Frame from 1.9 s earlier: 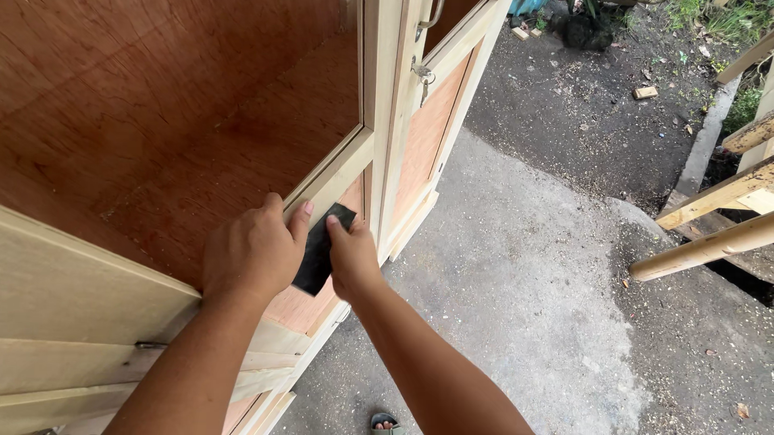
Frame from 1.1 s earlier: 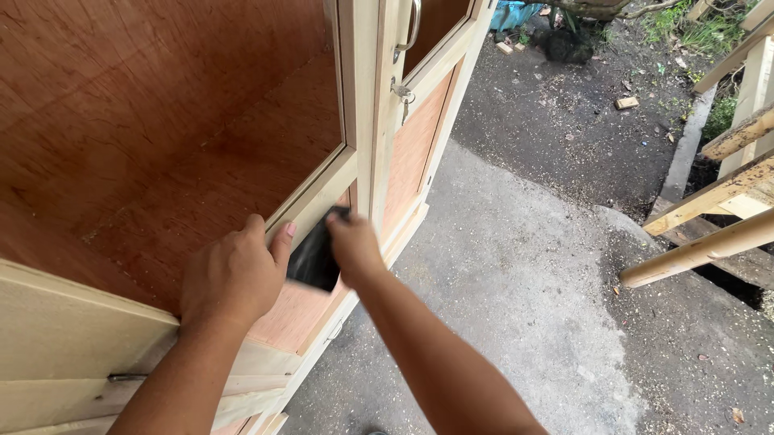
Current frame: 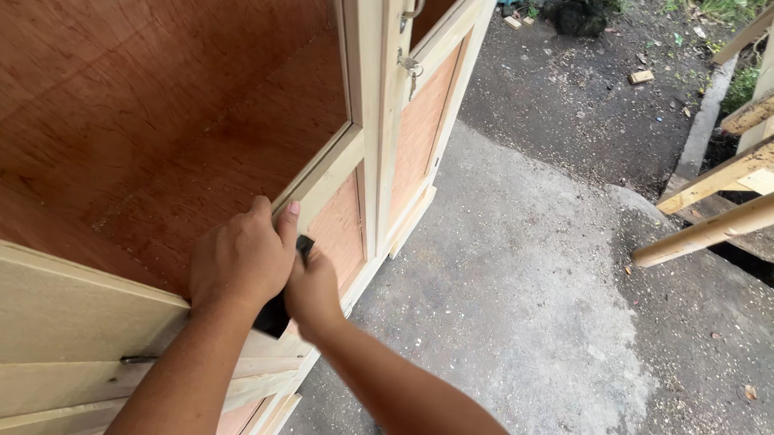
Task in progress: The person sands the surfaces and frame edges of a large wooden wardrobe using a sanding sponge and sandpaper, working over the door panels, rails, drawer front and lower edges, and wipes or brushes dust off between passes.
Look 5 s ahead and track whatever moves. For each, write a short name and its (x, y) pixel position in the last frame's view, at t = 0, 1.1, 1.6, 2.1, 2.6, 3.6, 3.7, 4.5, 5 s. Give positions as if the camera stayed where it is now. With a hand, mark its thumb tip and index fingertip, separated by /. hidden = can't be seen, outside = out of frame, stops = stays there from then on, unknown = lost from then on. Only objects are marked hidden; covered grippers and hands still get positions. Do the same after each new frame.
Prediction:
black sandpaper with yellow backing: (281, 297) (338, 262) (326, 277) (254, 244) (232, 307) (258, 267) (262, 262) (392, 78) (383, 72)
left hand: (291, 207)/(265, 232) (328, 255)/(296, 211) (309, 306)/(335, 253) (268, 275)/(266, 250) (219, 336)/(238, 296) (273, 273)/(289, 233) (259, 276)/(272, 233) (417, 83)/(419, 45) (388, 89)/(371, 61)
right hand: (299, 244)/(294, 239) (349, 242)/(339, 237) (362, 284)/(351, 279) (376, 254)/(365, 256) (360, 235)/(349, 239) (359, 192)/(345, 197) (363, 190)/(350, 194) (444, 99)/(433, 99) (416, 91)/(403, 33)

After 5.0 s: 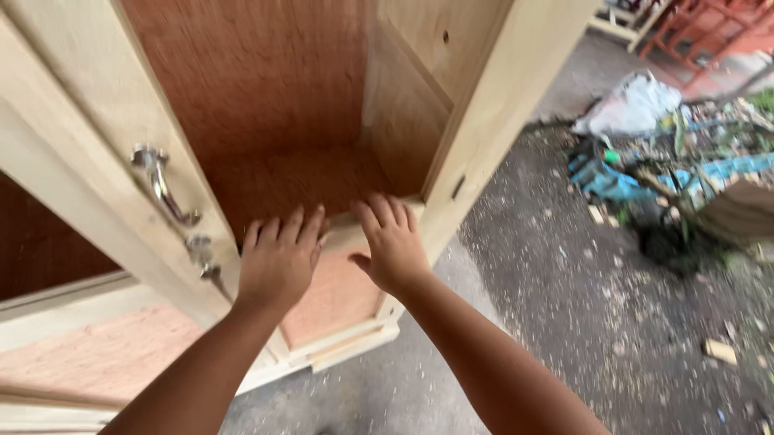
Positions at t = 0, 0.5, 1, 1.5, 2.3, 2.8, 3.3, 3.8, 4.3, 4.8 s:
black sandpaper with yellow backing: (296, 230) (292, 220) (243, 300) (346, 245) (270, 259) (240, 270) (392, 239) (376, 264) (364, 312) (354, 309)
left hand: (319, 241)/(318, 208) (302, 236)/(293, 206) (239, 300)/(246, 293) (297, 245)/(291, 243) (273, 252)/(275, 246) (255, 269)/(247, 272) (397, 232)/(387, 226) (379, 267)/(370, 260) (362, 308)/(357, 304) (351, 304)/(343, 297)
right hand: (352, 256)/(358, 202) (354, 244)/(342, 220) (315, 245)/(312, 219) (298, 234)/(314, 220) (299, 228)/(315, 214) (299, 226)/(308, 211) (429, 253)/(440, 221) (406, 262)/(416, 216) (370, 266)/(400, 223) (367, 275)/(395, 227)

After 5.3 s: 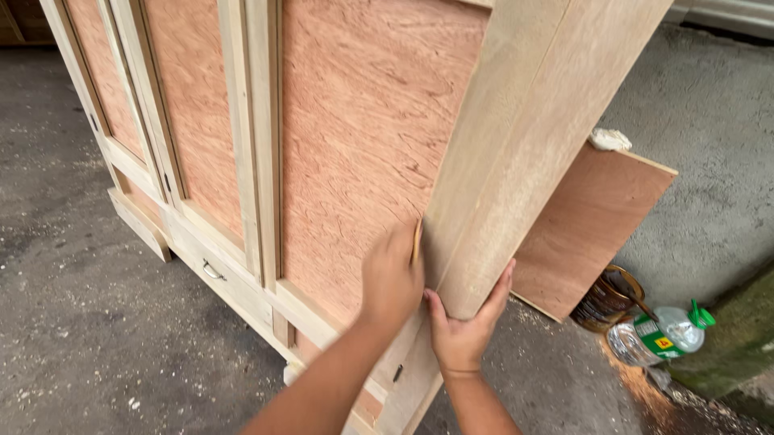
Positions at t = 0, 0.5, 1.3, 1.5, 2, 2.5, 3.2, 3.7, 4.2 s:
black sandpaper with yellow backing: (416, 240) (264, 212) (270, 149) (270, 242) (362, 358) (376, 372) (307, 328) (287, 321) (304, 388)
left hand: (413, 243)/(417, 212) (271, 194)/(260, 205) (287, 144)/(308, 117) (289, 257)/(298, 219) (371, 345)/(366, 309) (369, 348)/(355, 327) (306, 317)/(290, 316) (288, 318)/(302, 311) (314, 401)/(307, 376)
right hand: (425, 292)/(512, 266) (412, 222)/(425, 173) (418, 234)/(425, 198) (412, 288)/(415, 255) (421, 318)/(425, 282) (423, 330)/(427, 297) (429, 337)/(434, 311) (451, 351)/(453, 331) (462, 355)/(462, 337)

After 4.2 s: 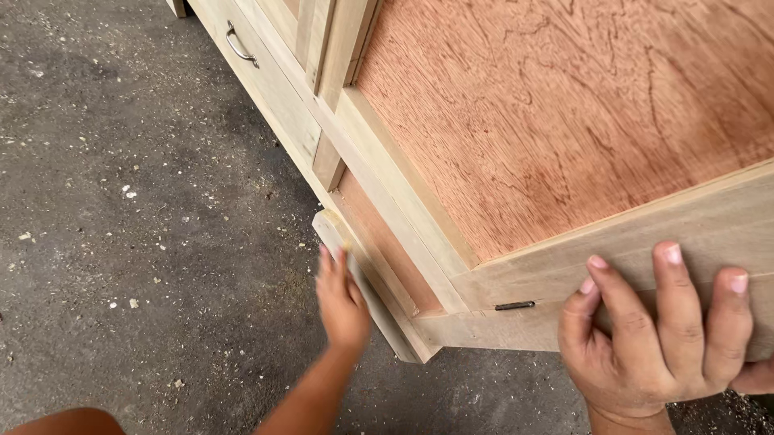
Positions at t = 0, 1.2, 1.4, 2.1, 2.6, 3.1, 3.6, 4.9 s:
black sandpaper with yellow backing: (339, 242) (434, 327) (463, 328) (633, 224) (731, 167) outside hidden hidden
left hand: (348, 260)/(345, 230) (423, 315)/(436, 305) (440, 297)/(456, 282) (646, 258)/(719, 229) (724, 199)/outside unknown
right hand: (594, 293)/(606, 269) (583, 290)/(603, 278) (589, 286)/(655, 293) outside outside outside outside outside

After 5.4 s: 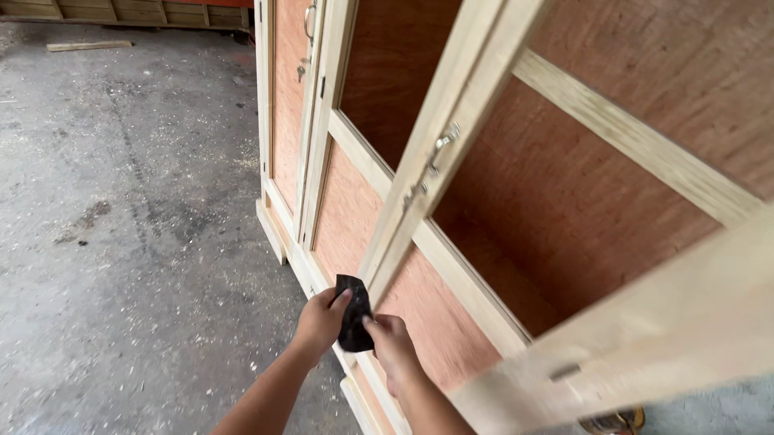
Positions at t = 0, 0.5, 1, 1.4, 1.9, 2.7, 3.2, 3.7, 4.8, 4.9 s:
black sandpaper with yellow backing: (353, 313) (401, 194) (396, 214) (339, 183) (382, 180) (416, 193) (381, 153) (416, 199) (356, 309) (356, 309)
left hand: (352, 284)/(356, 293) (407, 204)/(410, 182) (399, 229)/(401, 207) (339, 199)/(340, 180) (383, 197)/(401, 198) (416, 212)/(413, 214) (386, 164)/(393, 166) (414, 212)/(424, 209) (363, 321)/(364, 316) (364, 322)/(362, 317)
right hand: (366, 312)/(365, 314) (430, 265)/(455, 236) (417, 270)/(442, 252) (412, 263)/(460, 244) (409, 269)/(469, 271) (415, 255)/(445, 254) (420, 243)/(448, 241) (426, 255)/(441, 244) (402, 297)/(416, 287) (402, 296)/(416, 286)

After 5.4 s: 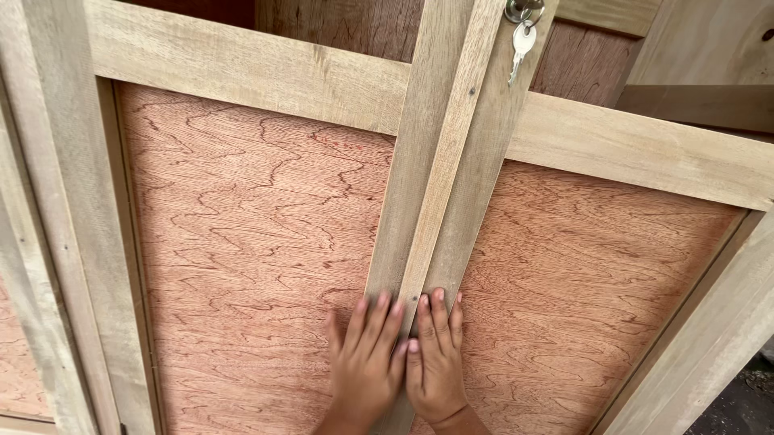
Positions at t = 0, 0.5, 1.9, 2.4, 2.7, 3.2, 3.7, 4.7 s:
black sandpaper with yellow backing: hidden hidden (365, 377) (407, 229) outside (348, 372) (430, 350) (478, 228)
left hand: (409, 330)/(403, 289) (405, 318)/(400, 284) (373, 385)/(378, 354) (400, 260)/(404, 238) outside/(368, 408) (346, 336)/(360, 337) (350, 270)/(342, 241) (385, 286)/(386, 246)
right hand: (416, 339)/(426, 297) (407, 348)/(423, 303) (401, 382)/(417, 333) (409, 393)/(418, 344) (405, 425)/(412, 383) (361, 408)/(367, 352) (408, 359)/(437, 325) (450, 245)/(469, 201)

